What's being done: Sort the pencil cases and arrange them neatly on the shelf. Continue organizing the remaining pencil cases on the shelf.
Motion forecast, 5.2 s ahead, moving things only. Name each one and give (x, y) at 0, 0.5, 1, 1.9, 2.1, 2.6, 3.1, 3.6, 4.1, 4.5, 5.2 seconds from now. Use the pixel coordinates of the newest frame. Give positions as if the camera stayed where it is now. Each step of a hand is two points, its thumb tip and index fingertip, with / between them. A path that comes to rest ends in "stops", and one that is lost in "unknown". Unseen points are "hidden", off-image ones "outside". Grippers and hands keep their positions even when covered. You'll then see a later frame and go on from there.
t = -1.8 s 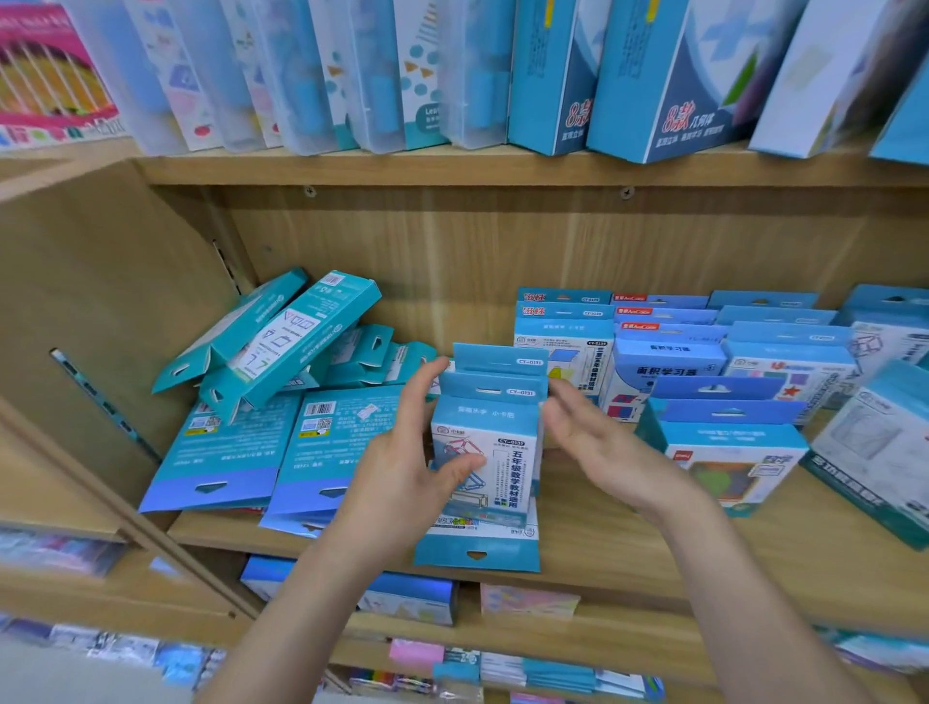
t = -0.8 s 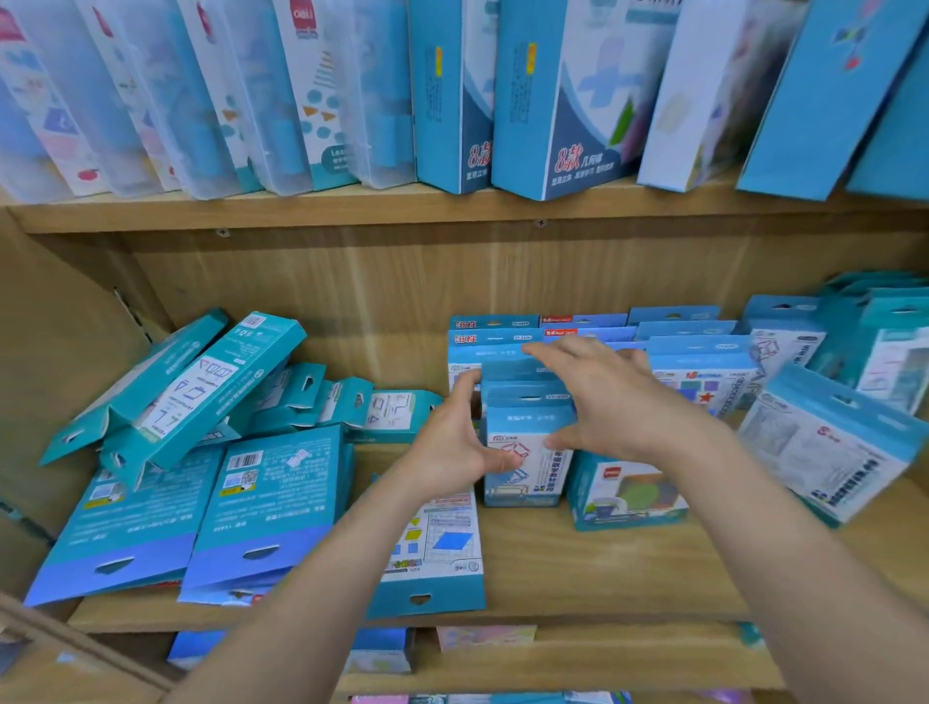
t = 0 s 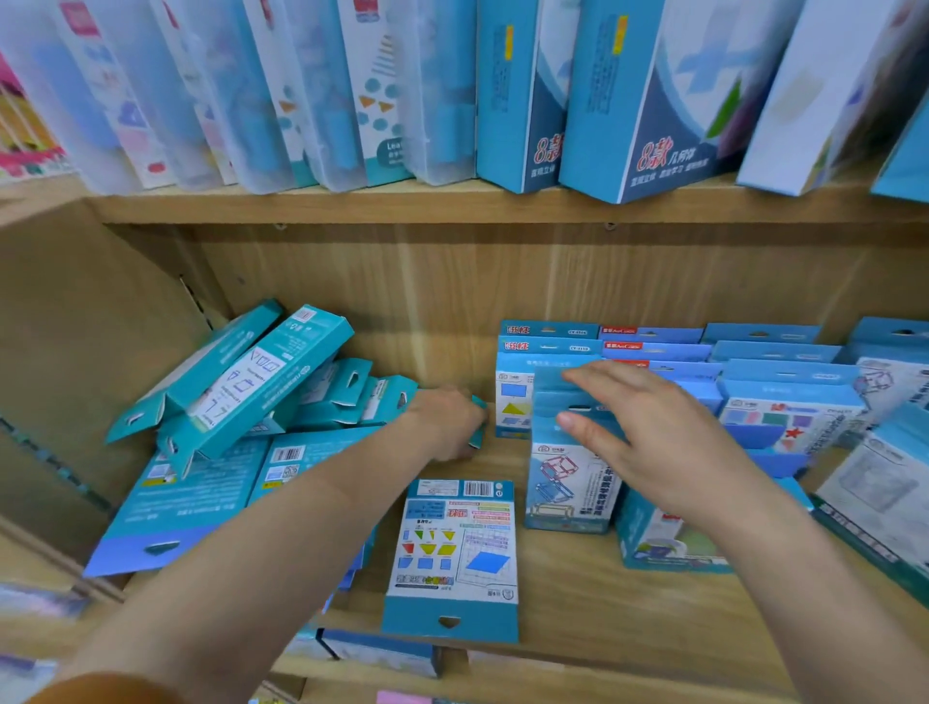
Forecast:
tall teal geometry kit box: (467, 421) (450, 357) (404, 379) (495, 468) (565, 498) outside outside outside outside outside outside
left hand: (473, 444)/(478, 419) (445, 364)/(435, 365) (342, 281)/(346, 293) (457, 387)/(451, 388) (537, 436)/(528, 421) outside outside outside outside outside outside
right hand: (558, 408)/(557, 360) (568, 387)/(563, 351) (563, 384)/(555, 346) (553, 406)/(519, 394) (613, 444)/(675, 347) outside outside outside outside outside outside

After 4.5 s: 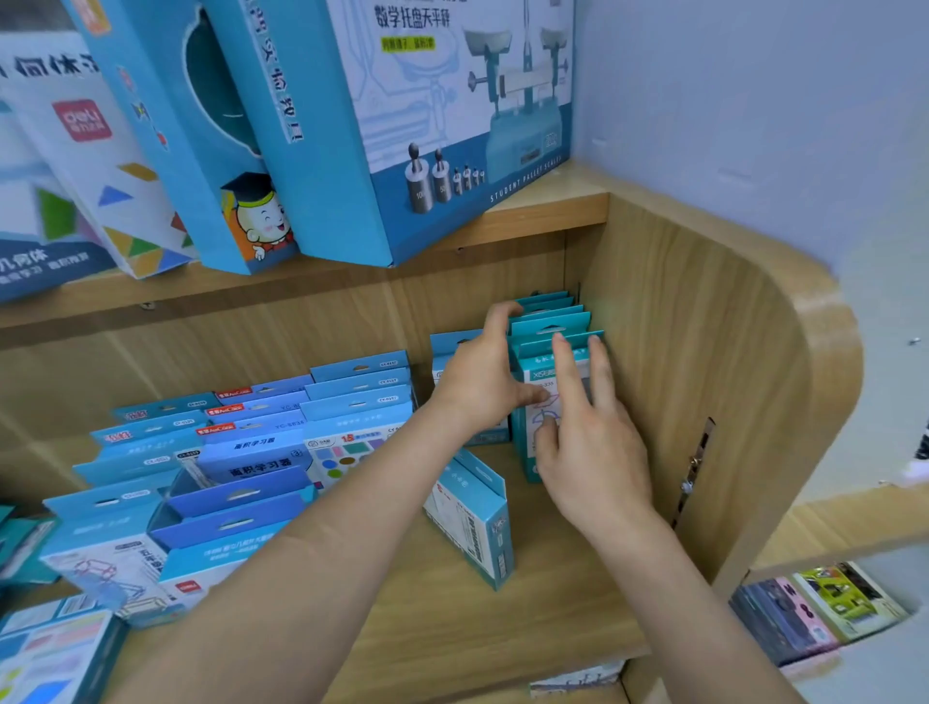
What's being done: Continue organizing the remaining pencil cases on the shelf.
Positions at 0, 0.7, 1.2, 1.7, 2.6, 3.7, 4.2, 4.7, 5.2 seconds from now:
white and teal drawing ruler set box: (470, 515) (470, 515) (463, 514) (477, 509) outside (8, 432) (66, 472) (57, 470) (68, 468)
left hand: (549, 391)/(523, 305) (440, 394)/(502, 380) (457, 456)/(467, 452) (427, 486)/(421, 415) outside outside outside/(30, 535) (16, 514)/(42, 504) (46, 458)/(58, 422)
right hand: (543, 414)/(567, 331) (559, 417)/(570, 346) (471, 514)/(473, 441) (507, 461)/(511, 414) outside outside (83, 441)/(77, 422) (55, 446)/(62, 445) (100, 412)/(115, 401)

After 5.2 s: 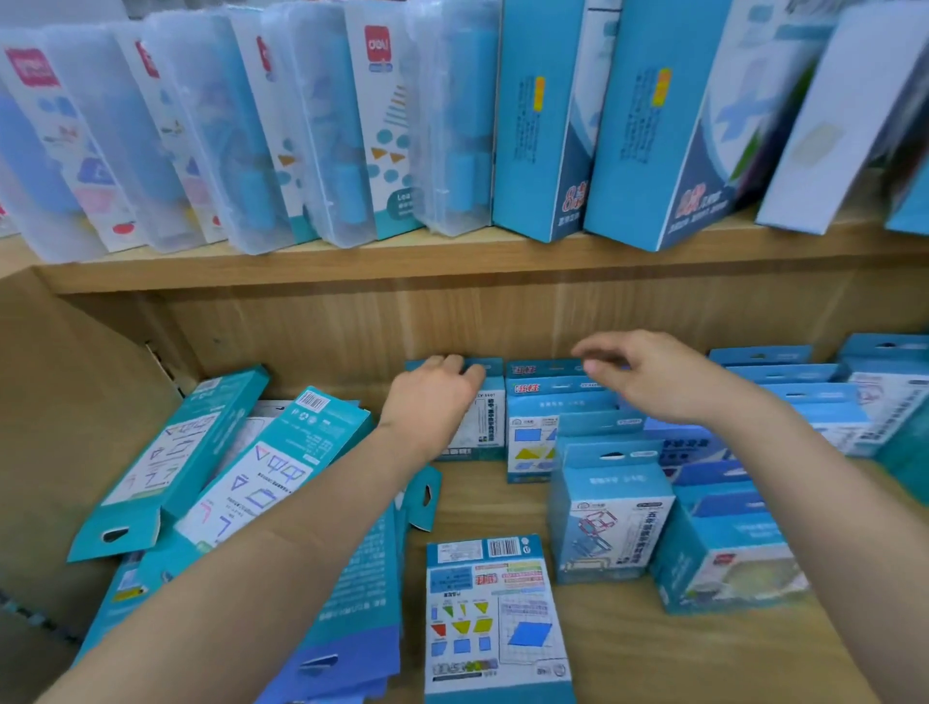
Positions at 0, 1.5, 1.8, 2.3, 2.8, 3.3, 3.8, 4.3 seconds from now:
light blue box with wireframe cuboid pictures: (613, 520) (613, 520) (613, 520) (617, 521) (600, 506) (657, 509) (546, 433) outside
light blue box with wireframe cuboid pictures: (601, 431) (601, 431) (601, 431) (607, 435) (582, 430) (663, 376) (898, 411) outside
white and teal drawing ruler set box: (467, 411) (432, 402) stops
blue Deli box with green disc picture: (733, 559) (762, 558) (780, 561) (777, 577) (767, 572) (762, 582) stops
left hand: (457, 397)/(470, 365) (729, 590)/(738, 529) (781, 608)/(786, 557) (642, 516)/(601, 370) (616, 510)/(600, 381) (674, 533)/(664, 322) (545, 433)/(484, 310) outside
right hand: (582, 363)/(566, 354) (819, 474)/(802, 458) (848, 492)/(827, 499) (796, 572)/(821, 476) (790, 601)/(804, 482) (742, 422)/(710, 370) outside outside

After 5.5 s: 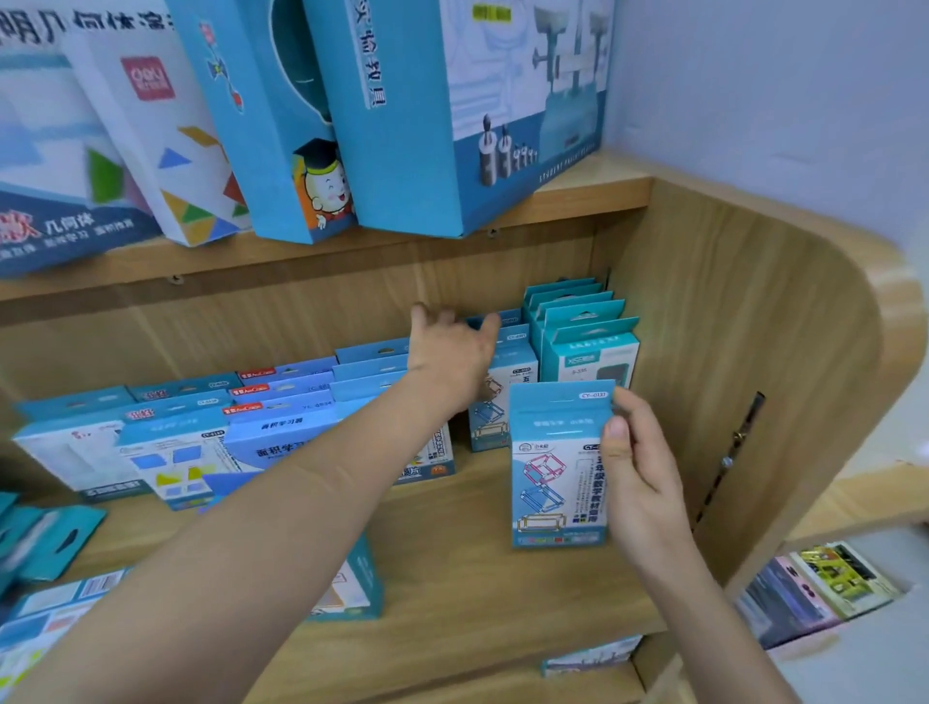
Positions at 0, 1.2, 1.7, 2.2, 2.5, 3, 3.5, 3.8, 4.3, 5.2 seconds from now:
light blue box with wireframe cuboid pictures: (502, 389) (495, 343) (495, 343) (495, 343) (495, 343) (495, 343) (495, 343) (495, 343) (495, 343) hidden
light blue box with wireframe cuboid pictures: (560, 464) (498, 439) (511, 413) (512, 407) (516, 404) (526, 399) stops
blue Deli box with green disc picture: (345, 584) (345, 584) (345, 584) (345, 584) (345, 584) (345, 584) (301, 563) (307, 560) (371, 551) (81, 503)
left hand: (476, 373)/(483, 311) (495, 441)/(455, 364) (499, 441)/(478, 353) (486, 435)/(488, 351) (478, 442)/(504, 353) (440, 459)/(458, 422) (170, 592)/(157, 535) (241, 627)/(216, 539) (186, 650)/(203, 611) outside
right hand: (607, 424)/(587, 393) (588, 436)/(590, 388) (566, 445)/(590, 382) (559, 448)/(576, 383) (559, 459)/(572, 387) (527, 470)/(518, 427) (291, 595)/(293, 464) (284, 566)/(275, 463) (356, 576)/(307, 495) outside

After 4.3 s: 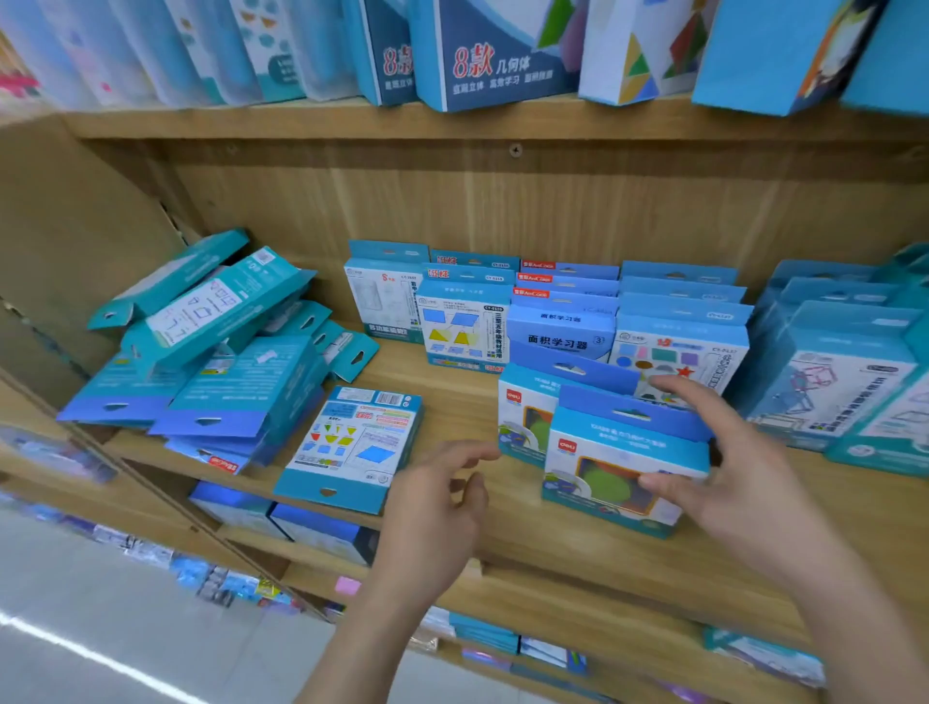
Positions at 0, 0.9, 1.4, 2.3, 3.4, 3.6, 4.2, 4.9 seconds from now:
blue Deli box with green disc picture: (624, 464) (396, 328) (438, 290) (317, 213) (312, 258) (321, 288) (337, 286) (318, 277)
blue Deli box with green disc picture: (549, 399) (549, 399) (549, 399) (549, 399) (549, 399) (549, 399) (549, 399) (530, 410)
tall teal geometry kit box: (215, 308) (279, 290) (386, 428) (418, 451) stops
left hand: (476, 475)/(509, 452) (260, 321)/(246, 251) (322, 442)/(395, 395) (278, 294)/(301, 273) (242, 263)/(274, 271) (241, 268)/(266, 282) (309, 271)/(325, 259) (463, 371)/(501, 329)
right hand: (633, 481)/(636, 390) (373, 332)/(364, 274) (411, 278)/(426, 226) (304, 213)/(307, 181) (292, 237)/(307, 215) (308, 268)/(316, 244) (385, 274)/(380, 236) (520, 388)/(608, 320)

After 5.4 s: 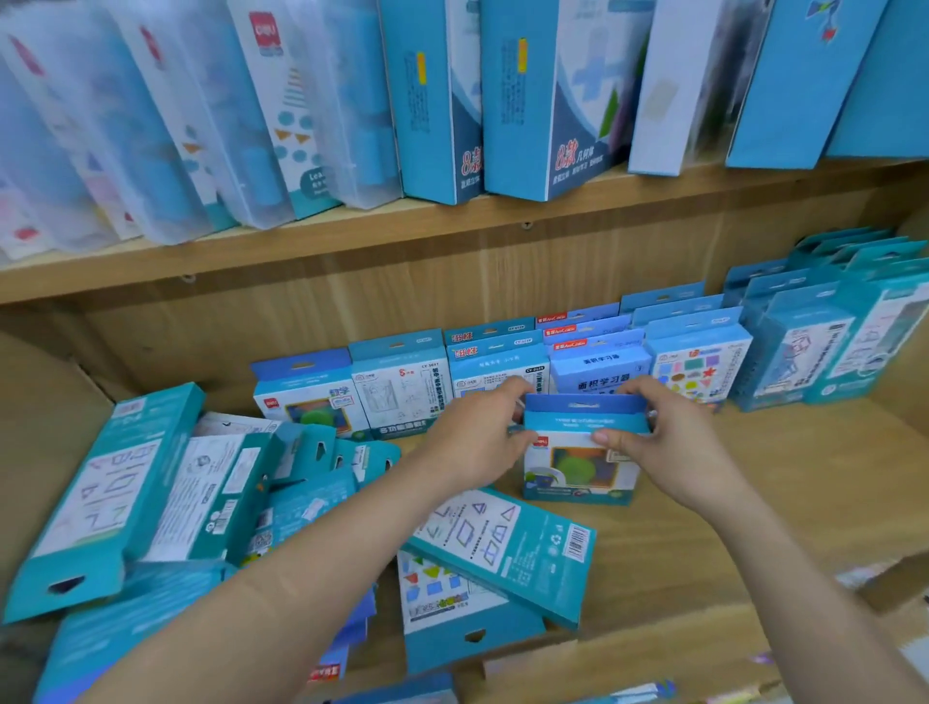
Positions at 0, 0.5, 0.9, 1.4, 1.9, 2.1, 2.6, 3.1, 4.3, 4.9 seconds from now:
blue Deli box with green disc picture: (584, 450) (533, 444) (612, 464) (599, 520) (596, 536) stops
tall teal geometry kit box: (496, 544) (511, 541) (499, 474) (494, 453) (512, 523) (552, 455) (702, 443) (878, 389) (856, 342) (882, 342)
left hand: (536, 427)/(536, 388) (457, 596)/(494, 483) (471, 530)/(476, 430) (477, 425)/(534, 452) (489, 459)/(496, 456) (474, 405)/(552, 441) (765, 411)/(724, 389) outside/(909, 310) (893, 327)/(876, 266) (906, 321)/(890, 299)
right hand: (591, 434)/(610, 399) (549, 438)/(564, 391) (621, 425)/(638, 391) (610, 484)/(632, 469) (574, 501)/(530, 412) (561, 524)/(610, 410) (730, 463)/(751, 378) outside outside/(922, 241) outside

